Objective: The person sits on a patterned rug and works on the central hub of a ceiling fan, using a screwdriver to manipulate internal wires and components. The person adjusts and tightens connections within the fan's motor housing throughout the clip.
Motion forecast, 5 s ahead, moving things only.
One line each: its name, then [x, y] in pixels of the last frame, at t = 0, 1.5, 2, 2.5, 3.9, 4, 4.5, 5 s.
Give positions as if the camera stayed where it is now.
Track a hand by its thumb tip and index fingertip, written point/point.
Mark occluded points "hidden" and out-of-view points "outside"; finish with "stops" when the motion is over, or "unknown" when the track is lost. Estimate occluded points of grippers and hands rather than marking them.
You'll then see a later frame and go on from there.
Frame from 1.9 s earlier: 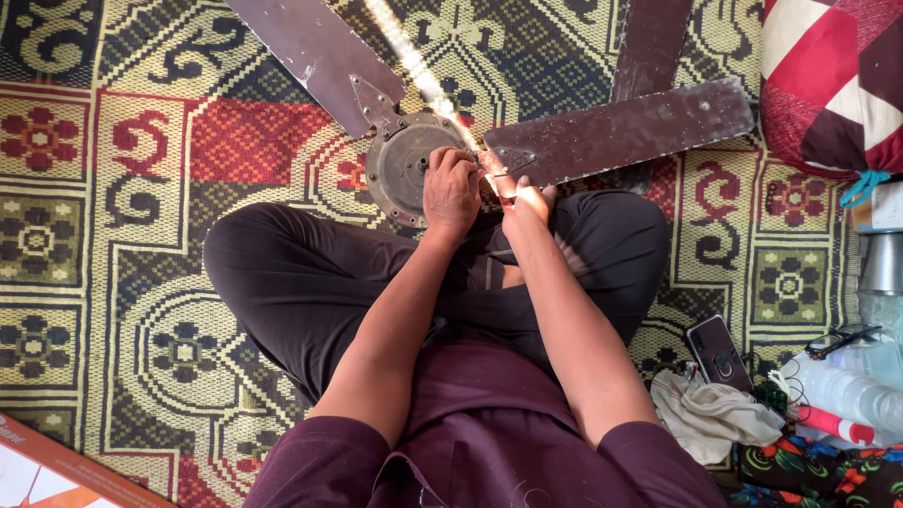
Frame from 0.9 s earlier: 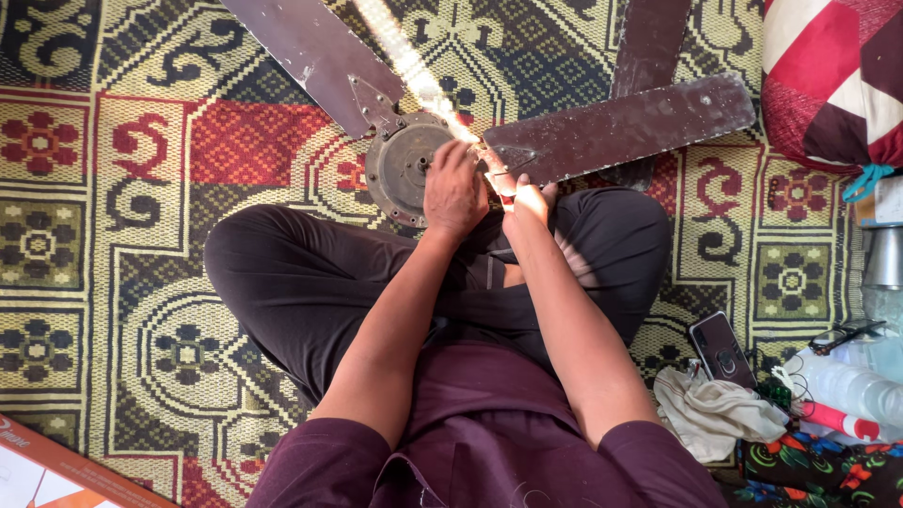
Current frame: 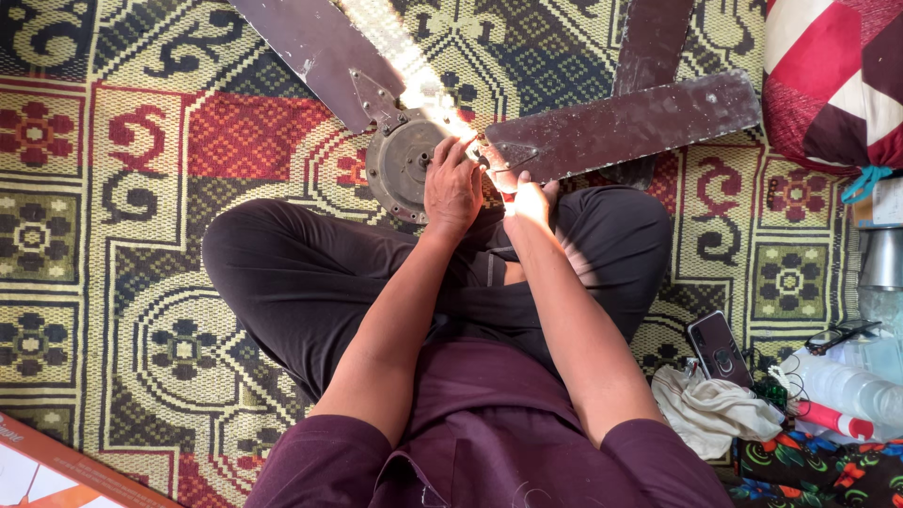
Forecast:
blue-handled screwdriver: hidden hidden hidden hidden [505, 163] [507, 154] [501, 133] [499, 144]
red-handled pliers: [508, 196] [518, 201] [499, 199] [493, 180] hidden hidden hidden hidden
left hand: [480, 170]/[473, 169] [424, 191]/[422, 197] [423, 191]/[425, 197] [416, 194]/[417, 198] [486, 147]/[496, 146] [486, 141]/[495, 142] [451, 179]/[455, 177] [456, 181]/[454, 181]
right hand: [526, 174]/[546, 165] [542, 203]/[541, 202] [493, 213]/[508, 214] [493, 205]/[503, 202] [505, 172]/[521, 148] [508, 160]/[527, 138] [515, 120]/[512, 107] [498, 132]/[508, 124]

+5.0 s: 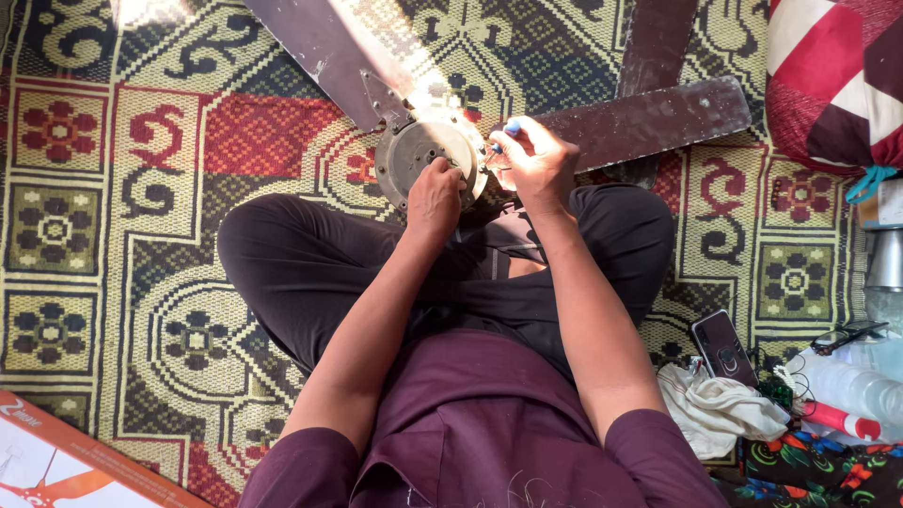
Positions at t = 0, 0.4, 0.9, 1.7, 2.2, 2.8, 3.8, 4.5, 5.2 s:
blue-handled screwdriver: [499, 145] [501, 147] [513, 132] [506, 136] [499, 135] hidden hidden [487, 142] [481, 139]
left hand: [459, 184]/[456, 184] [469, 174]/[468, 159] [506, 149]/[516, 129] [495, 149]/[496, 137] [494, 147]/[487, 136] [491, 150]/[490, 140] [492, 152]/[490, 136] [483, 150]/[488, 140] [482, 148]/[486, 142]
right hand: [498, 134]/[508, 125] [497, 134]/[514, 130] [502, 126]/[522, 133] [494, 131]/[516, 143] [484, 132]/[506, 128] [475, 125]/[491, 124] [476, 137]/[475, 127] [488, 144]/[483, 123] [482, 138]/[482, 124]

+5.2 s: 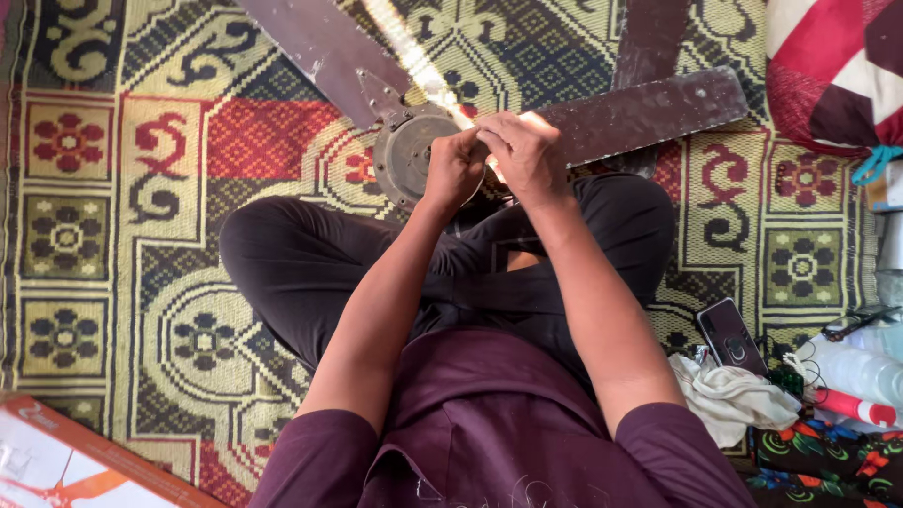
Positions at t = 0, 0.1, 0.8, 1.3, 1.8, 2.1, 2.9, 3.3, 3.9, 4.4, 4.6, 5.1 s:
blue-handled screwdriver: [483, 134] [482, 133] [499, 124] stops
left hand: [484, 143]/[488, 137] [484, 142]/[489, 135] [456, 192]/[454, 166] [454, 191]/[456, 170] [456, 194]/[455, 163] [454, 190]/[457, 167] [459, 197]/[456, 164] [458, 193]/[456, 165] [463, 200]/[457, 168] stops
right hand: [483, 133]/[482, 119] [481, 130]/[482, 118] [511, 106]/[515, 84] [498, 111]/[488, 93] [505, 116]/[489, 102] [510, 112]/[492, 95] [514, 115]/[493, 99] [511, 117]/[491, 102] [508, 115]/[488, 104] stops

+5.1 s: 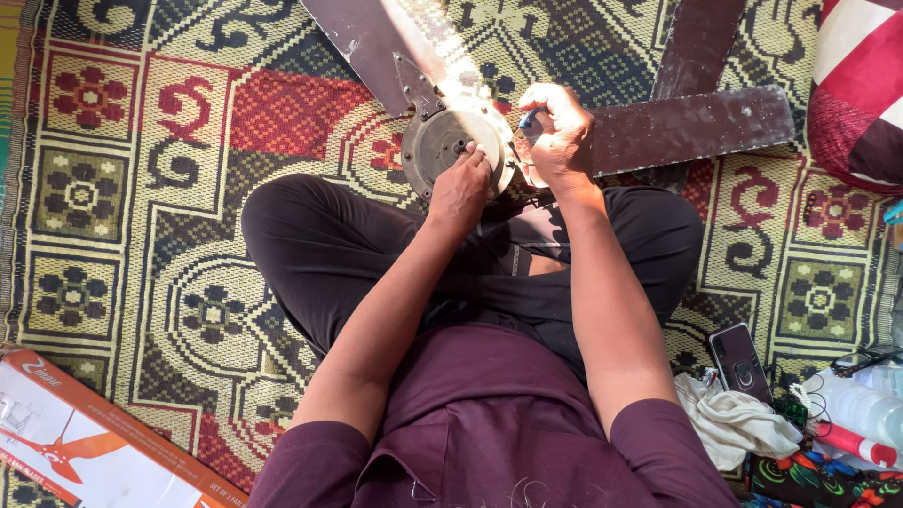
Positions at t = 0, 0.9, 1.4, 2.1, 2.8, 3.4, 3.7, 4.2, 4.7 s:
blue-handled screwdriver: [526, 121] [522, 104] [519, 105] hidden hidden [543, 138] [530, 141] stops
left hand: [487, 193]/[483, 159] [502, 118]/[527, 84] [515, 123]/[514, 98] [512, 127]/[517, 85] [522, 125]/[531, 103] [476, 158]/[479, 141] [490, 166]/[494, 155] [494, 157]/[513, 152] [496, 154]/[509, 153]
right hand: [539, 116]/[528, 103] [517, 108]/[527, 95] [506, 101]/[528, 102] [514, 116]/[520, 102] [522, 106]/[539, 100] [565, 123]/[570, 103] [550, 128]/[555, 108] [534, 124]/[547, 113] [533, 123]/[547, 112]

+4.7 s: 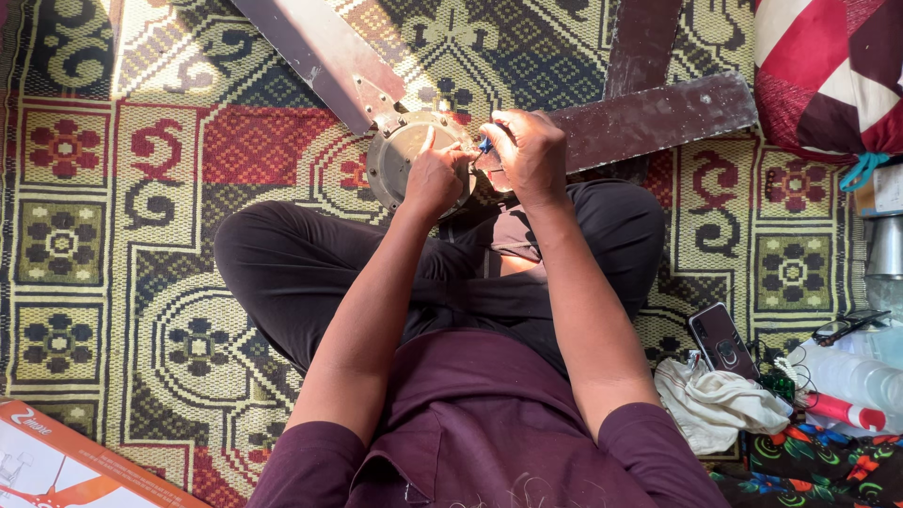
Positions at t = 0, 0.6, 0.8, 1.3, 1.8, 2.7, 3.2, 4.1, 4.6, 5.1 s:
blue-handled screwdriver: [484, 147] [482, 148] [483, 145] [479, 128] [476, 131] [470, 135] [477, 131] [570, 124] [497, 175] [469, 215]
left hand: [460, 163]/[473, 160] [463, 163]/[476, 155] [482, 154]/[480, 132] [483, 136]/[487, 121] [481, 144]/[483, 127] [478, 151]/[480, 145] [477, 143]/[480, 142] [431, 179]/[372, 152] [421, 177]/[343, 133] [420, 170]/[368, 147]
right hand: [486, 128]/[497, 117] [480, 129]/[492, 119] [484, 125]/[497, 119] [477, 126]/[481, 114] [469, 122]/[496, 121] [469, 138]/[461, 121] [472, 139]/[476, 124] [610, 104]/[616, 80] [472, 192]/[506, 191] [447, 180]/[448, 195]

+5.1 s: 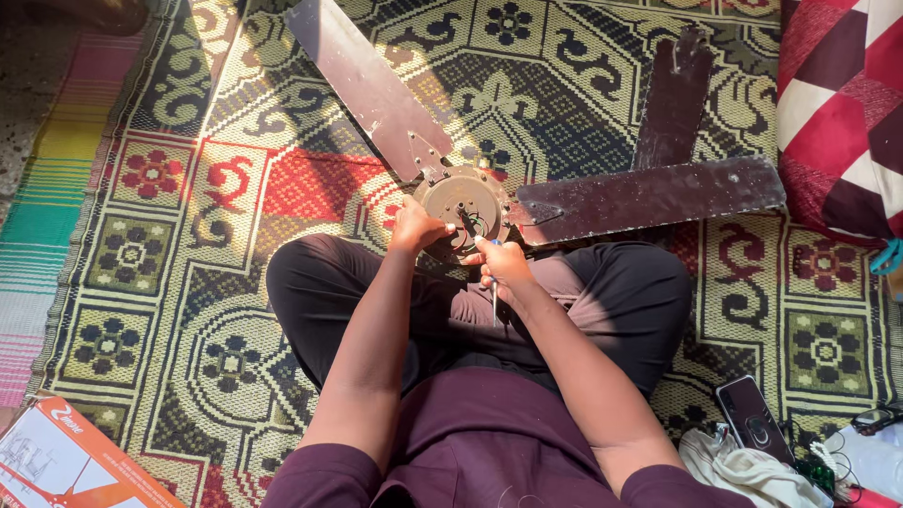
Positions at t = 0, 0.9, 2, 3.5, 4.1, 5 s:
blue-handled screwdriver: [495, 274] [511, 212] [492, 260] [512, 262] [499, 276] [590, 220]
left hand: [453, 229]/[409, 205] [458, 227]/[430, 235] [396, 208]/[392, 206] [406, 234]/[389, 191] [397, 222]/[376, 179] [464, 238]/[400, 229]
right hand: [477, 240]/[477, 253] [493, 216]/[494, 193] [476, 260]/[492, 269] [488, 236]/[508, 240] [482, 241]/[493, 241] [556, 192]/[589, 169]

